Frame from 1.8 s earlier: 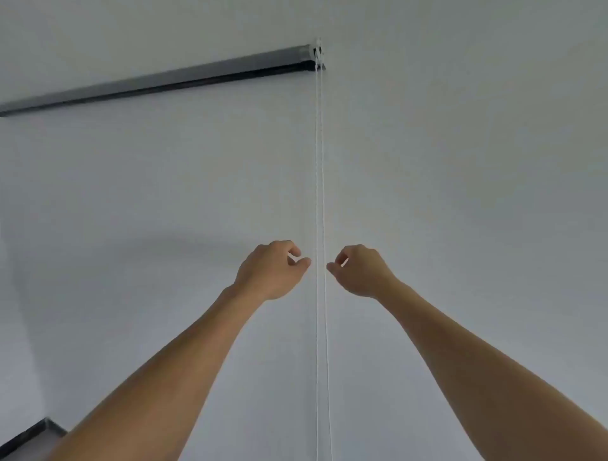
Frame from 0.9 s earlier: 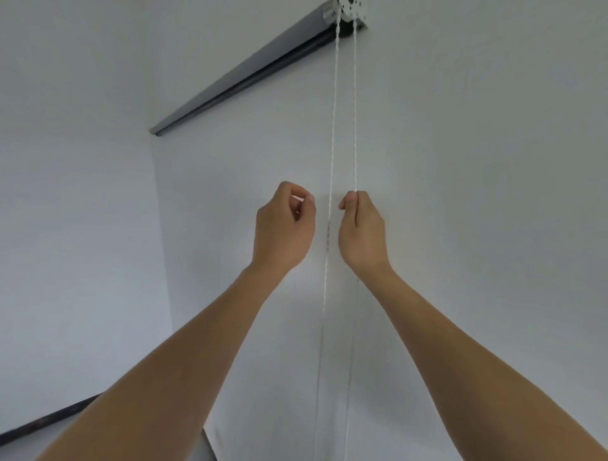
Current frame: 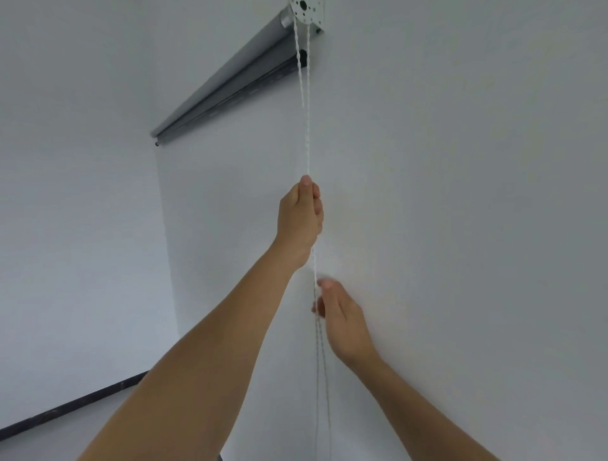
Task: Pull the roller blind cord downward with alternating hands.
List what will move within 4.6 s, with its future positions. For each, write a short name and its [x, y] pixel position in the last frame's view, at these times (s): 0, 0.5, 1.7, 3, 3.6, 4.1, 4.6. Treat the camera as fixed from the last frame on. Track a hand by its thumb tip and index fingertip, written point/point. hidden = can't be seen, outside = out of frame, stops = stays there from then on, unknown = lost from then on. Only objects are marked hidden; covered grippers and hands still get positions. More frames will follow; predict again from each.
white beaded blind cord: [314, 252] [315, 256] [334, 281] [307, 244] [334, 276] [324, 237] [327, 260]
gray roller blind: [239, 81] [236, 88] [235, 91] [241, 102] [240, 101] stops
left hand: [305, 178]/[317, 199] [311, 260]/[317, 286] [316, 191]/[327, 214] [287, 237]/[319, 256] [317, 175]/[325, 206] [315, 244]/[323, 275] [310, 298]/[323, 336]
right hand: [331, 280]/[317, 298] [309, 154]/[303, 161] [335, 330]/[324, 350] [313, 252]/[300, 263] [331, 346]/[323, 361] [331, 155]/[323, 162] [321, 179]/[304, 193]

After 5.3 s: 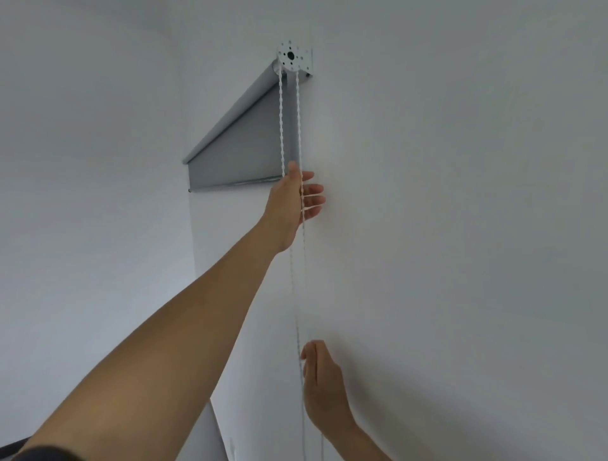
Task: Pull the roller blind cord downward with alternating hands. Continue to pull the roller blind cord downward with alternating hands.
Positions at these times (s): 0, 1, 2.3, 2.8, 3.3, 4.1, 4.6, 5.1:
white beaded blind cord: [305, 261] [295, 275] [299, 261] hidden hidden [292, 284] [303, 300] [297, 276]
gray roller blind: [245, 141] [241, 146] [243, 148] hidden hidden [239, 162] stops
left hand: [291, 165]/[315, 179] [293, 291]/[301, 319] [298, 167]/[292, 177] unknown
right hand: [311, 348]/[303, 364] [306, 184]/[300, 190] [292, 382]/[293, 400] unknown

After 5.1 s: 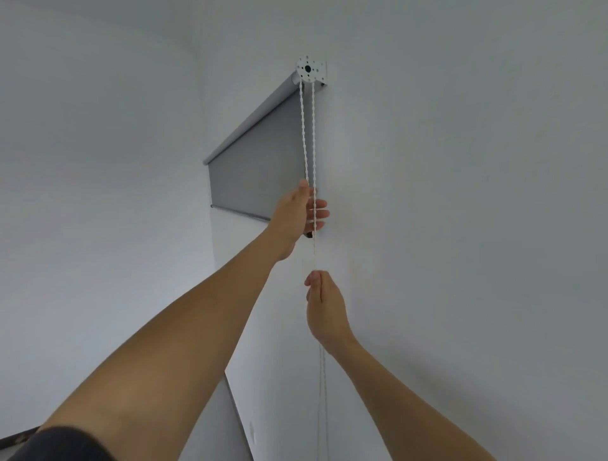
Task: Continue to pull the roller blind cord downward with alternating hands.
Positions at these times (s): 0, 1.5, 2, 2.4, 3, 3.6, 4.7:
white beaded blind cord: [315, 261] [317, 284] [317, 260] [320, 269] [313, 266] [317, 275] [314, 267]
gray roller blind: [264, 163] [262, 176] [263, 180] [265, 180] [265, 184] [262, 188] [261, 187]
left hand: [302, 182]/[318, 196] [317, 324]/[324, 351] [294, 246]/[317, 259] [316, 196]/[331, 213] [314, 269]/[322, 292] [321, 350]/[321, 378] [309, 196]/[322, 211]
right hand: [319, 276]/[305, 288] [318, 206]/[305, 224] [319, 266]/[305, 280] [318, 322]/[315, 343] [335, 281]/[323, 291] [317, 192]/[303, 205] [309, 345]/[308, 364]

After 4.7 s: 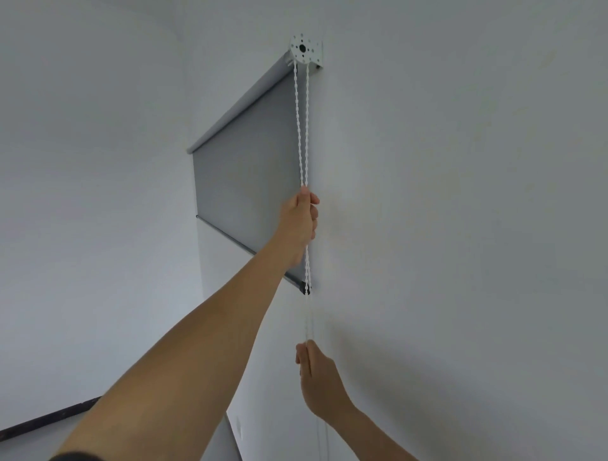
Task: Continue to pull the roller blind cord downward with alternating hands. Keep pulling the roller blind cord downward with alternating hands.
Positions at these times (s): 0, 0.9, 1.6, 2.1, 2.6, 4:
white beaded blind cord: [308, 264] [310, 263] [311, 275] [312, 265] [315, 276] [321, 295]
gray roller blind: [252, 179] [246, 182] [247, 186] [250, 185] [248, 188] [249, 198]
left hand: [304, 190]/[317, 206] [309, 273]/[315, 296] [290, 280]/[312, 301] [305, 190]/[323, 203] [307, 189]/[316, 208] [287, 268]/[311, 286]
right hand: [302, 346]/[300, 365] [322, 196]/[312, 210] [314, 201]/[299, 217] [316, 274]/[304, 294] [308, 326]/[301, 345] [318, 217]/[302, 232]

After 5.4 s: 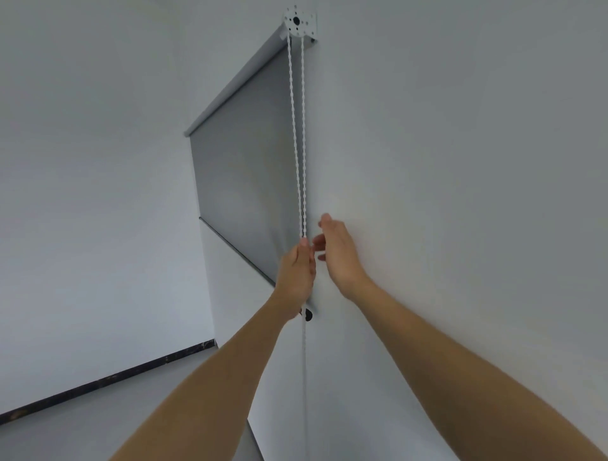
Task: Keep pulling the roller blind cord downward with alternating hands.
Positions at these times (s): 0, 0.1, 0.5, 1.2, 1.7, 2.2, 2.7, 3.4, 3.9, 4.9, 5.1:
white beaded blind cord: [304, 233] [303, 241] [307, 253] [310, 245] [311, 259] [306, 247] [315, 257] [311, 232] [308, 241] [314, 244] [311, 253]
gray roller blind: [249, 173] [248, 174] [245, 178] [252, 178] [252, 182] [250, 185] [250, 186] [252, 184] [251, 176] [248, 188] [248, 187]
left hand: [304, 238]/[312, 262] [302, 247]/[309, 271] [309, 294]/[312, 324] [290, 209]/[313, 225] [310, 188]/[320, 207] [307, 251]/[319, 272] [320, 302]/[322, 330] [289, 191]/[310, 206] [303, 165]/[318, 178] [316, 266]/[319, 288] [304, 258]/[325, 282]
right hand: [326, 215]/[314, 229] [318, 196]/[309, 211] [304, 159]/[294, 176] [312, 251]/[303, 269] [306, 309]/[305, 328] [325, 240]/[314, 251] [311, 173]/[296, 186] [314, 237]/[304, 255] [304, 304]/[303, 324] [309, 159]/[294, 173] [311, 183]/[299, 201]

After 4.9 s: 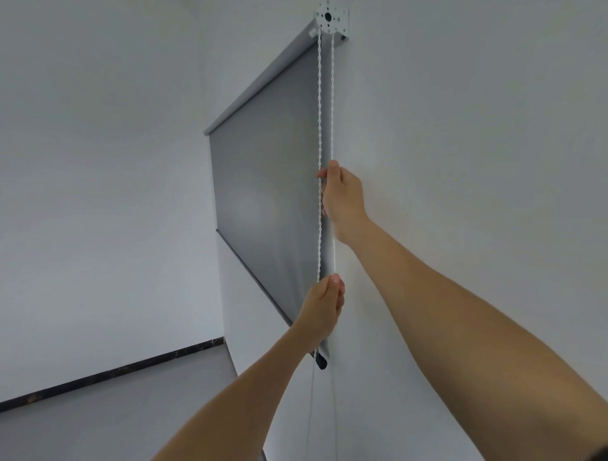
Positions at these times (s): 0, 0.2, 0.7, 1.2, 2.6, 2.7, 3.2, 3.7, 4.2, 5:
white beaded blind cord: [334, 252] [332, 261] [331, 229] [331, 233] [343, 237] [343, 241] [334, 226] [334, 233] [324, 213] [343, 227]
left hand: [336, 274]/[339, 298] [324, 266]/[344, 292] [320, 152]/[336, 165] [328, 155]/[339, 172] [314, 211]/[337, 230] [310, 197]/[337, 212] [331, 151]/[345, 163] [335, 169]/[342, 188] [326, 219]/[340, 229] [312, 191]/[337, 209]
right hand: [334, 163]/[317, 177] [335, 187]/[321, 206] [332, 240]/[322, 260] [326, 276]/[322, 302] [341, 166]/[327, 183] [340, 174]/[328, 192] [330, 247]/[324, 267] [335, 268]/[324, 284] [333, 174]/[335, 173] [342, 151]/[328, 168]

